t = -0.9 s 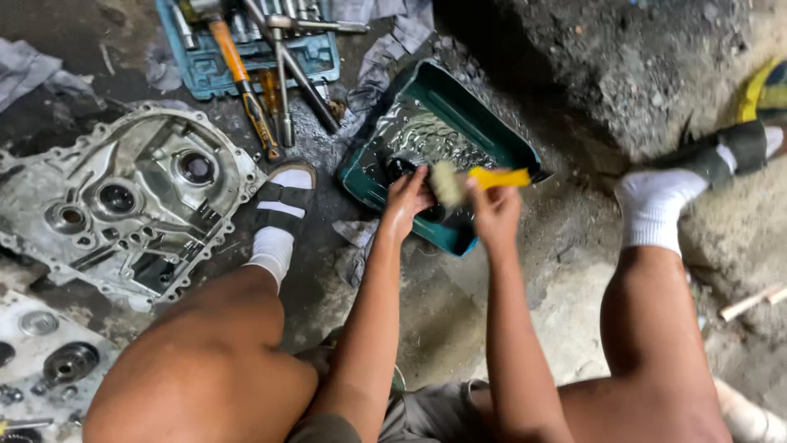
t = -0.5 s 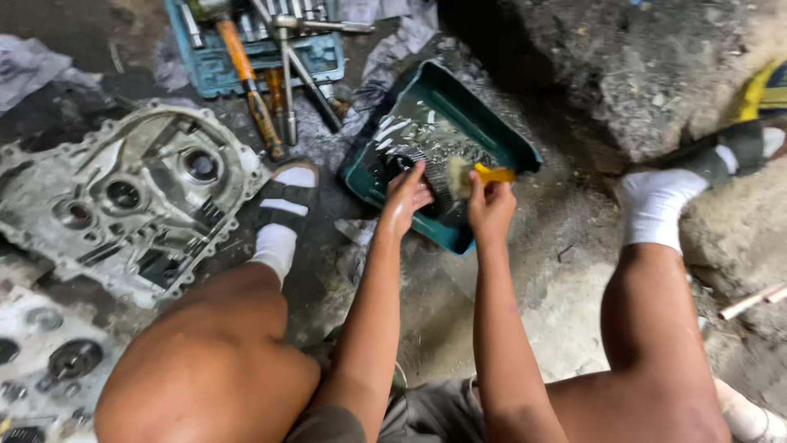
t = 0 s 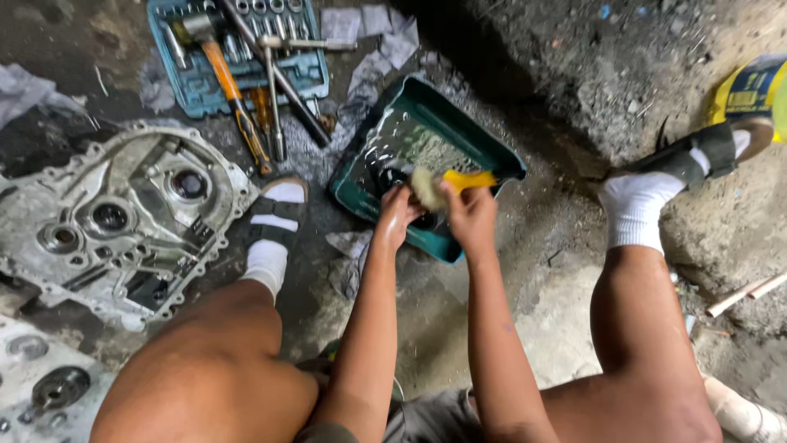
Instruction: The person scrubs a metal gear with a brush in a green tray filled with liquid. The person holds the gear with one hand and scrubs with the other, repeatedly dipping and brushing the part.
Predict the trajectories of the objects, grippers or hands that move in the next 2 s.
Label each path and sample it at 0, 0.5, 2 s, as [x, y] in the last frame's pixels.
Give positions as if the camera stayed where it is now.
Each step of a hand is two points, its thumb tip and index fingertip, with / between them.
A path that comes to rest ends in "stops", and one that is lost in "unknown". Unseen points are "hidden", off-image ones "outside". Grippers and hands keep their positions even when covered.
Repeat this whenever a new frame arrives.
yellow-handled brush: [454, 182] [472, 184] [472, 178]
right hand: [450, 180]/[459, 179] [464, 180]/[475, 184] [456, 175]/[456, 181]

